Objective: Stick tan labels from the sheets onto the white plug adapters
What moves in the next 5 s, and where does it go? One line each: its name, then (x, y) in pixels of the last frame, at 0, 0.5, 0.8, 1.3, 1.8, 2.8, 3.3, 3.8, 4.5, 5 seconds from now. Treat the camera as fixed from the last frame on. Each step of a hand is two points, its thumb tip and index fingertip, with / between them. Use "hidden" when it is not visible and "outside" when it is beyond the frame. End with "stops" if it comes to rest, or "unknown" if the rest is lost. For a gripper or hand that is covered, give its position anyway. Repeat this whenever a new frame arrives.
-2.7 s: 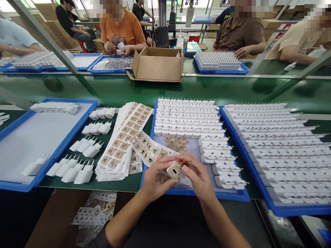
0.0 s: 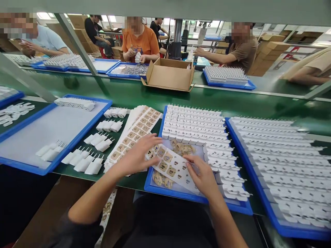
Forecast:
white plug adapter: hidden hidden hidden hidden (213, 166) (186, 172) (186, 172) (185, 172) (183, 172) (183, 170)
partly used sheet of tan labels: (172, 166) (170, 164) (169, 165) (180, 170) (168, 155) stops
tan label: hidden hidden hidden hidden hidden (192, 183) (187, 174) (187, 173) (184, 173) (182, 171)
left hand: (157, 157)/(160, 142) (174, 161)/(178, 158) (176, 163)/(180, 158) (180, 161)/(184, 155) (212, 168)/(214, 167) (186, 180)/(189, 163) (188, 180)/(190, 165) (187, 179)/(189, 166) (186, 177)/(187, 166) (184, 176)/(182, 166)
right hand: (188, 162)/(183, 158) (183, 167)/(177, 163) (180, 166)/(175, 166) (189, 186)/(187, 189) (198, 199)/(196, 202) (198, 179)/(197, 180) (194, 169)/(194, 170) (193, 169)/(193, 170) (187, 168)/(189, 167) (188, 169)/(185, 166)

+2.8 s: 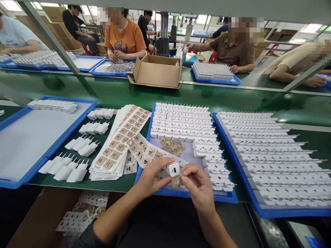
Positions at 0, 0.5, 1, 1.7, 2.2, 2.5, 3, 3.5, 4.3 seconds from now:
white plug adapter: (173, 169) (171, 168) (169, 167) (167, 166) stops
tan label: (177, 180) (174, 171) (173, 171) (170, 171) (169, 169) (169, 171) (170, 171) (168, 167) (170, 170)
left hand: (174, 177)/(176, 161) (175, 177)/(176, 162) (174, 176)/(176, 163) (173, 174)/(174, 164) (171, 174)/(168, 164) (171, 173)/(169, 166) (171, 174)/(171, 168) (171, 173)/(169, 163) (171, 172)/(171, 167)
right hand: (183, 176)/(183, 177) (180, 166)/(181, 167) (179, 166)/(179, 167) (174, 165)/(176, 164) (174, 166)/(171, 163) (172, 166)/(173, 165) (174, 166)/(173, 166) (174, 171)/(171, 172) (175, 163)/(172, 162)

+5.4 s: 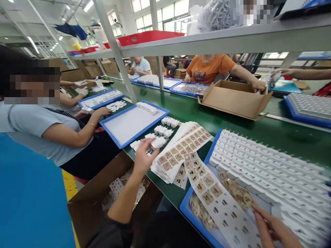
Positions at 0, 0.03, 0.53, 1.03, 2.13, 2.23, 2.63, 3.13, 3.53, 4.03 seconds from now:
white plug adapter: (158, 143) (150, 140) (123, 137) (140, 142) stops
white plug adapter: hidden hidden hidden hidden hidden hidden (289, 234) (270, 227) (239, 219) (241, 222)
partly used sheet of tan labels: hidden hidden (218, 204) (219, 211) (212, 204) (212, 206) (202, 190) stops
tan label: hidden hidden hidden hidden hidden hidden outside outside (250, 247) (253, 238)
left hand: (157, 147)/(156, 139) (150, 143)/(148, 135) (127, 137)/(125, 134) (215, 189)/(223, 186) (223, 189)/(228, 191) (231, 195)/(237, 194) (286, 245)/(294, 235) (276, 235)/(265, 214) (238, 226)/(239, 212) (239, 231)/(248, 213)

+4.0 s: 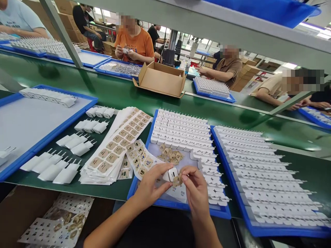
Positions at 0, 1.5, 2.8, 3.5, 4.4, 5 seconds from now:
white plug adapter: (171, 175) (170, 173) (167, 173) (167, 173) (166, 177) (88, 183)
tan label: (177, 181) (171, 176) (170, 180) (170, 176) (171, 180) hidden
left hand: (171, 182)/(174, 166) (170, 182)/(173, 168) (169, 181)/(172, 176) (170, 182)/(170, 171) (170, 183)/(172, 174) (129, 177)/(124, 159)
right hand: (182, 175)/(182, 176) (174, 171)/(177, 167) (173, 174)/(173, 174) (176, 179)/(173, 180) (177, 178)/(174, 178) (180, 164)/(179, 155)

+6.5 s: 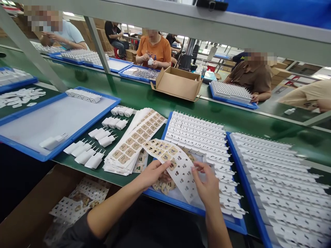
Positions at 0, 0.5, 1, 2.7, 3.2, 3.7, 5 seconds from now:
partly used sheet of tan labels: (176, 164) (172, 156) (171, 164) (166, 161) stops
left hand: (172, 162)/(176, 169) (177, 161)/(180, 171) (182, 182)/(173, 192) unknown
right hand: (194, 168)/(194, 164) (182, 166)/(179, 166) (199, 181)/(198, 182) unknown

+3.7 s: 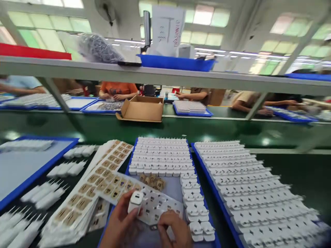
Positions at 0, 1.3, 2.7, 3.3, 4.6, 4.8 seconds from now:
tan label: hidden (134, 222) (139, 207) (138, 209) (139, 212) (139, 213)
right hand: (160, 231)/(157, 229) (140, 213)/(140, 216) (144, 199)/(145, 201) (141, 203)/(144, 196) (143, 205)/(140, 205) (144, 204)/(141, 205)

